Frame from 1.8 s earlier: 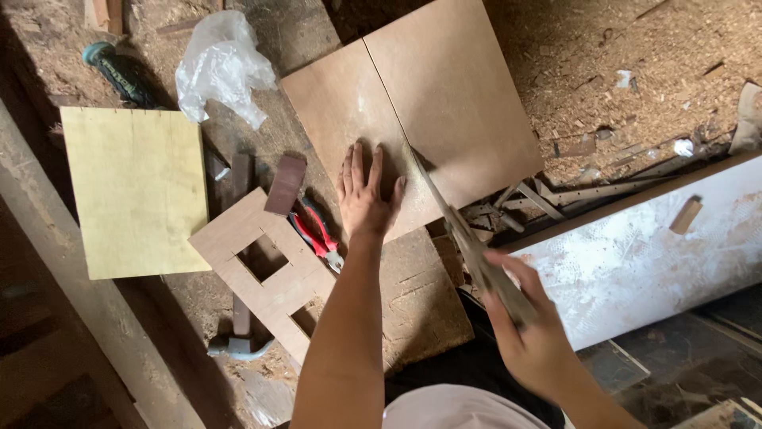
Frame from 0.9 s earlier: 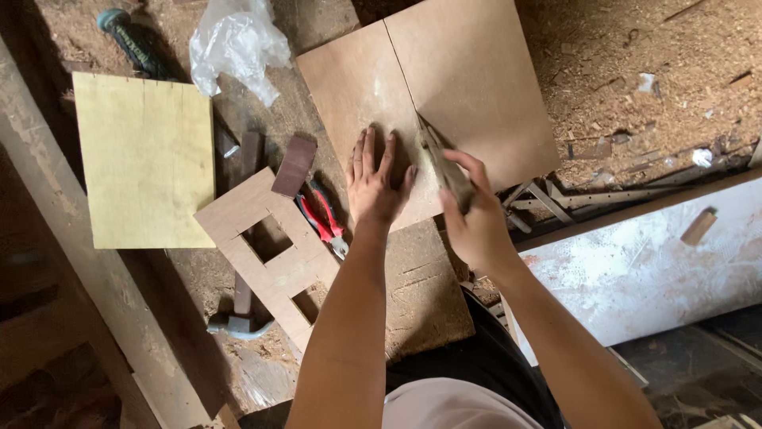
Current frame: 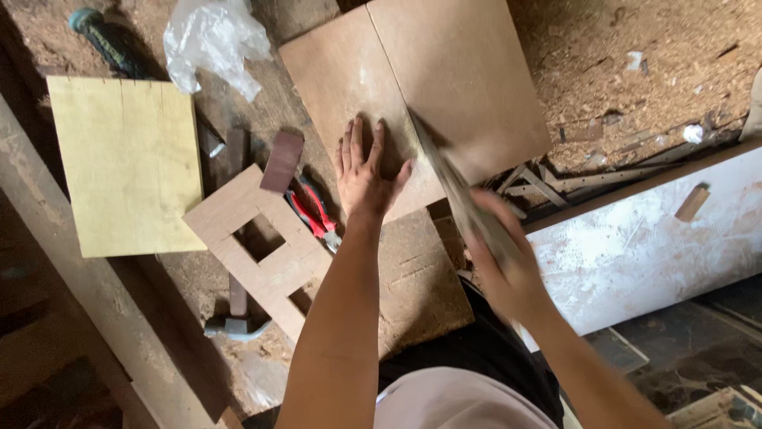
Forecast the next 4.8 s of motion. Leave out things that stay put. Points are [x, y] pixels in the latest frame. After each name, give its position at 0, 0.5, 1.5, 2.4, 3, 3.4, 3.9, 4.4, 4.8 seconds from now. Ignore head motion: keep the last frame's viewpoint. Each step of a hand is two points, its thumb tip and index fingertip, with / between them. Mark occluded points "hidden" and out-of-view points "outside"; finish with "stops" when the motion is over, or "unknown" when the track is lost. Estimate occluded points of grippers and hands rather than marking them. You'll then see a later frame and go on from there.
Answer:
hand saw with wooden handle: [460, 198] [437, 141] [473, 230] [460, 200] [473, 238] [434, 143] [455, 182] [482, 247] [434, 140]
right hand: [468, 239]/[466, 203] [445, 168]/[443, 139] [486, 287]/[492, 244] [467, 237]/[467, 201] [486, 291]/[491, 254] [438, 176]/[440, 138] [465, 218]/[461, 189] [492, 304]/[494, 264] [438, 172]/[440, 135]

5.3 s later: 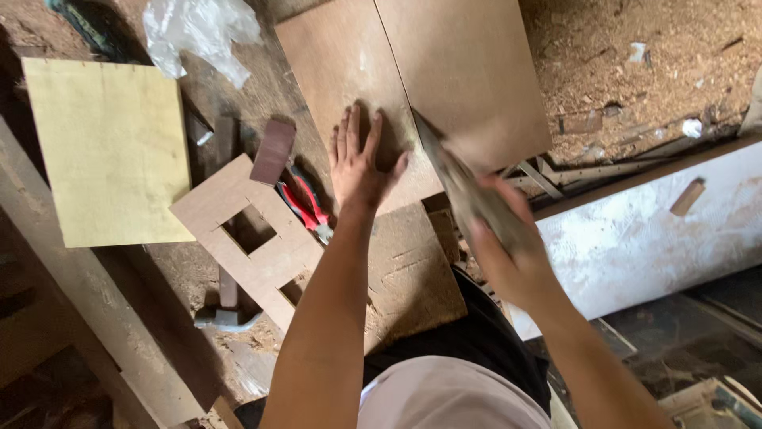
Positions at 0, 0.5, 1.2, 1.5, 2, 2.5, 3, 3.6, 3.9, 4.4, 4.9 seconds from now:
hand saw with wooden handle: [460, 186] [488, 236] [444, 149] [435, 138] [457, 182] [490, 236] [449, 163] [443, 156] [480, 229] [479, 202] [465, 178]
brown plywood sheet with saw cut: [413, 76] [418, 80] [415, 79] [415, 79] [417, 79] [414, 77] [417, 79] [418, 79] [418, 78] [424, 77] [433, 86]
left hand: [409, 159]/[377, 113] [410, 159]/[380, 114] [409, 162]/[379, 113] [410, 159]/[379, 111] [411, 161]/[380, 115] [410, 160]/[379, 113] [413, 160]/[381, 112] [413, 158]/[381, 111] [411, 159]/[380, 112] [414, 161]/[384, 112] [418, 163]/[393, 117]
right hand: [475, 229]/[476, 189] [505, 291]/[503, 241] [456, 188]/[467, 144] [446, 168]/[449, 132] [465, 210]/[460, 173] [509, 288]/[511, 239] [459, 197]/[457, 159] [455, 191]/[453, 157] [496, 280]/[498, 240] [489, 242]/[495, 198] [476, 214]/[484, 173]

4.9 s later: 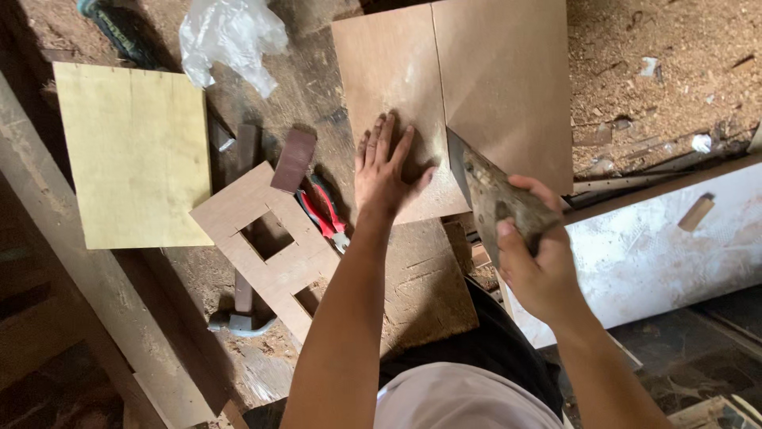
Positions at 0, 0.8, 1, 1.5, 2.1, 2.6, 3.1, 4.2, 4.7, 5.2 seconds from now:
hand saw with wooden handle: [488, 193] [463, 195] [463, 190] [475, 191] [490, 210] [497, 260] [470, 222] [485, 223] [479, 197] [471, 192]
brown plywood sheet with saw cut: [452, 98] [434, 95] [433, 95] [433, 94] [436, 93] [435, 95] [435, 97] [439, 92] [437, 93] [431, 91]
left hand: [435, 173]/[411, 127] [443, 208]/[418, 144] [434, 236]/[420, 153] [433, 231]/[424, 156] [435, 228]/[424, 153] stops
right hand: [498, 229]/[507, 188] [462, 233]/[464, 195] [470, 235]/[472, 193] [492, 226]/[492, 186] [499, 238]/[497, 203] [510, 309]/[514, 265] [482, 262]/[484, 229] [496, 279]/[502, 239] [493, 237]/[496, 200] [482, 237]/[484, 198]

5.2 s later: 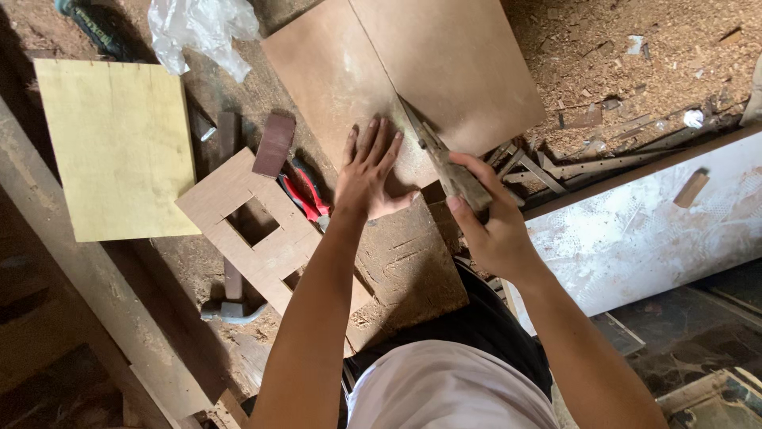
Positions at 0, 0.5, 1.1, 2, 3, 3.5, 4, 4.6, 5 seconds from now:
hand saw with wooden handle: [439, 156] [462, 198] [471, 208] [470, 193] [453, 174] [446, 167] [457, 165] [473, 194] [444, 164]
right hand: [452, 199]/[453, 162] [477, 251]/[475, 200] [490, 260]/[487, 221] [488, 237]/[486, 191] [470, 222]/[465, 182] [458, 216]/[458, 177] [475, 204]/[464, 173] [492, 226]/[489, 189] [446, 197]/[445, 167]

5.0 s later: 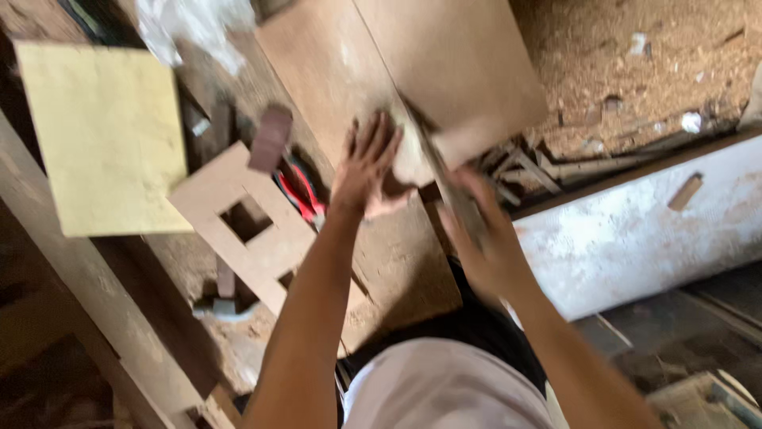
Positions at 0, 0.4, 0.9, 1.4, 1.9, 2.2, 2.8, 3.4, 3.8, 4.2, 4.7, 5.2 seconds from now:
hand saw with wooden handle: [443, 179] [438, 152] [484, 216] [430, 146] [443, 146] [456, 204] [424, 139] [429, 145] [481, 237] [423, 131] [458, 233] [474, 212]
brown plywood sheet with saw cut: [401, 60] [404, 67] [405, 69] [410, 72] [408, 65] [412, 67] [409, 69] [408, 68] [409, 64] [409, 71] stops
right hand: [444, 213]/[444, 181] [449, 188]/[447, 161] [507, 271]/[503, 228] [433, 186]/[431, 154] [463, 176]/[453, 149] [458, 241]/[457, 203] [429, 173]/[430, 145] [433, 177]/[432, 151] [495, 289]/[493, 250] [424, 153]/[421, 133] [469, 295]/[470, 245] [481, 260]/[489, 214]

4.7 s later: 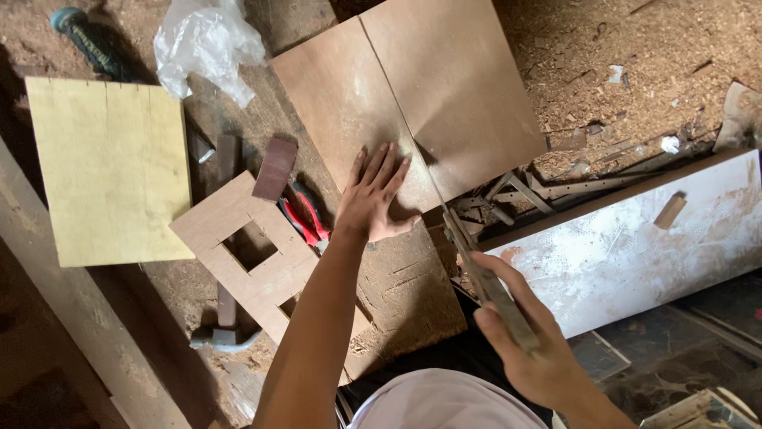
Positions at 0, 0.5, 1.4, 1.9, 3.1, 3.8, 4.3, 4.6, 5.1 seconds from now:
hand saw with wooden handle: [467, 250] [485, 231] [477, 233] [445, 184] [444, 168] [440, 183] [458, 197] [450, 187] [455, 197]
brown plywood sheet with saw cut: [408, 92] [410, 94] [405, 90] [407, 91] [409, 92] [409, 95] [429, 99] [426, 97] [415, 96]
left hand: [419, 229]/[408, 155] [419, 230]/[409, 156] [418, 231]/[409, 158] [420, 221]/[410, 153] [422, 223]/[410, 153] [419, 227]/[410, 156] [421, 235]/[423, 162] [425, 232]/[420, 161] [424, 230]/[415, 158]
right hand: [481, 312]/[479, 262] [494, 278]/[498, 232] [503, 285]/[500, 247] [463, 229]/[461, 194] [465, 199]/[467, 170] [455, 220]/[455, 190] [475, 238]/[480, 207] [458, 231]/[460, 199] [468, 239]/[471, 201]

